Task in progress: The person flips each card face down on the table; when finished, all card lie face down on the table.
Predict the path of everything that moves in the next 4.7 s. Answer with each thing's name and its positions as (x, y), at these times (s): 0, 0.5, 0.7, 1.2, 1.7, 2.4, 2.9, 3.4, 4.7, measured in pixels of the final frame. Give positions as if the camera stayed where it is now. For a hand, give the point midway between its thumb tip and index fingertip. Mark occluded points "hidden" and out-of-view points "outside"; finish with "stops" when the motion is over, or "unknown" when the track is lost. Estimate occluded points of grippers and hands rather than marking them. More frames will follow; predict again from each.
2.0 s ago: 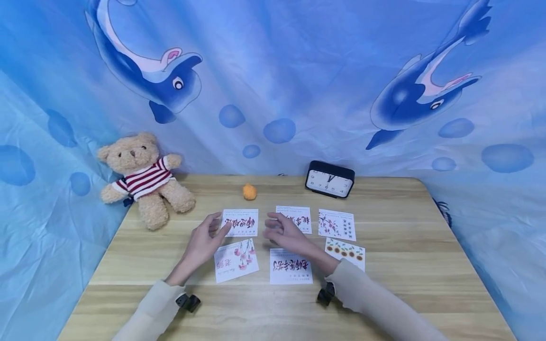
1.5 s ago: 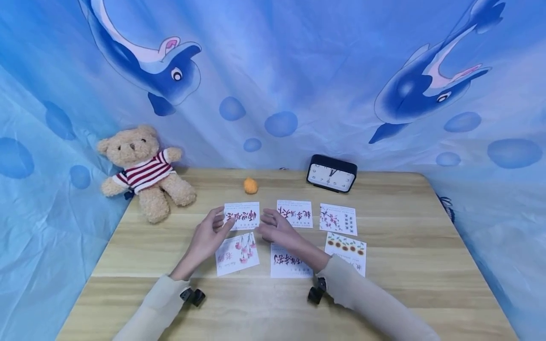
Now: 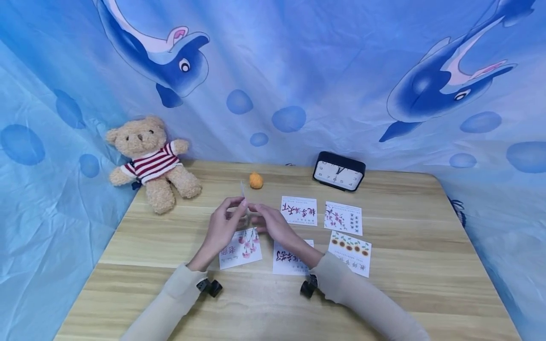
left hand: (239, 201) (229, 203) (228, 205) (223, 206) (225, 209) (229, 210) (230, 210) (239, 205) (282, 209)
right hand: (248, 205) (242, 211) (247, 209) (257, 205) (261, 205) (262, 205) (260, 208) (269, 206) (317, 211)

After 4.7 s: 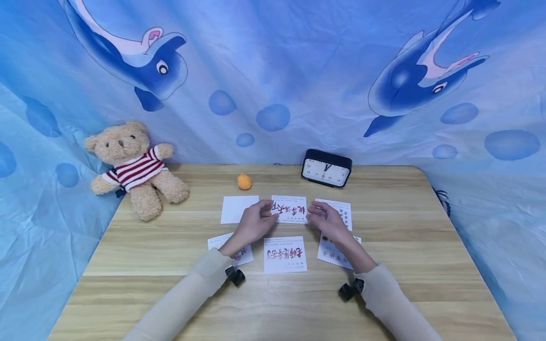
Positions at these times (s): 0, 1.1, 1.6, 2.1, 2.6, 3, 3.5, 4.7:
white card with red calligraphy: (289, 209) (286, 202) (286, 198) (285, 201) (283, 203) (285, 202) (289, 205) (286, 208)
left hand: (271, 209) (284, 210) (283, 203) (273, 205) (267, 205) (262, 204) (266, 208) (265, 211)
right hand: (306, 209) (299, 196) (285, 202) (278, 211) (290, 206) (297, 203) (301, 203) (299, 207)

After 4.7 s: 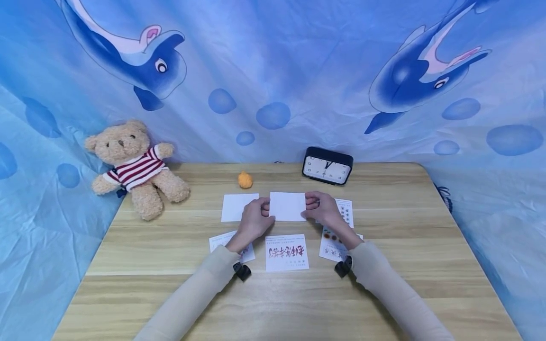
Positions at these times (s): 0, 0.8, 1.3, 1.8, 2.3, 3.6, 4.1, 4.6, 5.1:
white card with red blossoms and black text: (340, 212) (340, 212) (340, 212) (340, 212) (337, 214) (334, 203) stops
left hand: (267, 210) (273, 211) (297, 212) (315, 217) (319, 218) (320, 205) (321, 202) (315, 204) (312, 201)
right hand: (300, 205) (311, 202) (341, 203) (357, 212) (353, 213) (345, 193) (326, 202) (327, 204) (338, 204)

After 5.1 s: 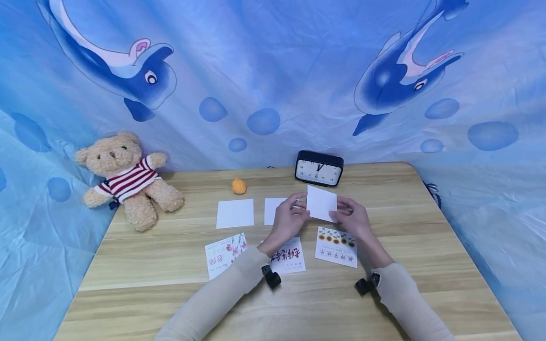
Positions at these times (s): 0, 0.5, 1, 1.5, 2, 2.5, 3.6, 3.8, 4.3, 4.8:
left hand: (305, 203) (306, 211) (308, 213) (308, 213) (308, 213) (284, 216) (200, 248) (198, 248) (202, 249) (205, 251)
right hand: (331, 205) (340, 207) (342, 208) (342, 208) (338, 208) (306, 215) (242, 247) (241, 247) (242, 243) (243, 240)

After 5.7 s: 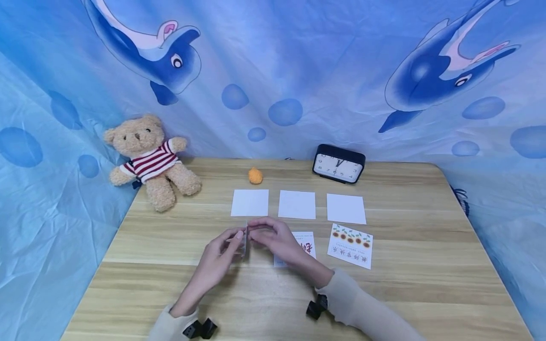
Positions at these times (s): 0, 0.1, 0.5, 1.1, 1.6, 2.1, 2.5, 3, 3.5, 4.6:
white card with pink flowers: (246, 242) (246, 242) (244, 239) (242, 231) (244, 236) (245, 239) stops
left hand: (238, 233) (239, 233) (236, 234) (219, 230) (219, 237) (220, 239) (220, 243) (220, 243) (222, 241) (269, 245)
right hand: (243, 230) (242, 233) (242, 236) (253, 231) (258, 229) (261, 231) (259, 232) (258, 232) (264, 229) (312, 229)

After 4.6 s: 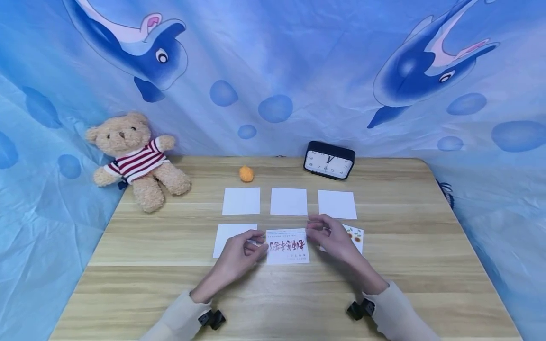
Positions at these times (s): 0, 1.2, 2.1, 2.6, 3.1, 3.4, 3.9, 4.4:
left hand: (261, 243) (270, 249) (278, 242) (281, 239) (275, 239) (269, 238) (264, 237) (263, 242)
right hand: (304, 226) (308, 237) (301, 229) (286, 239) (283, 241) (287, 239) (298, 234) (300, 233)

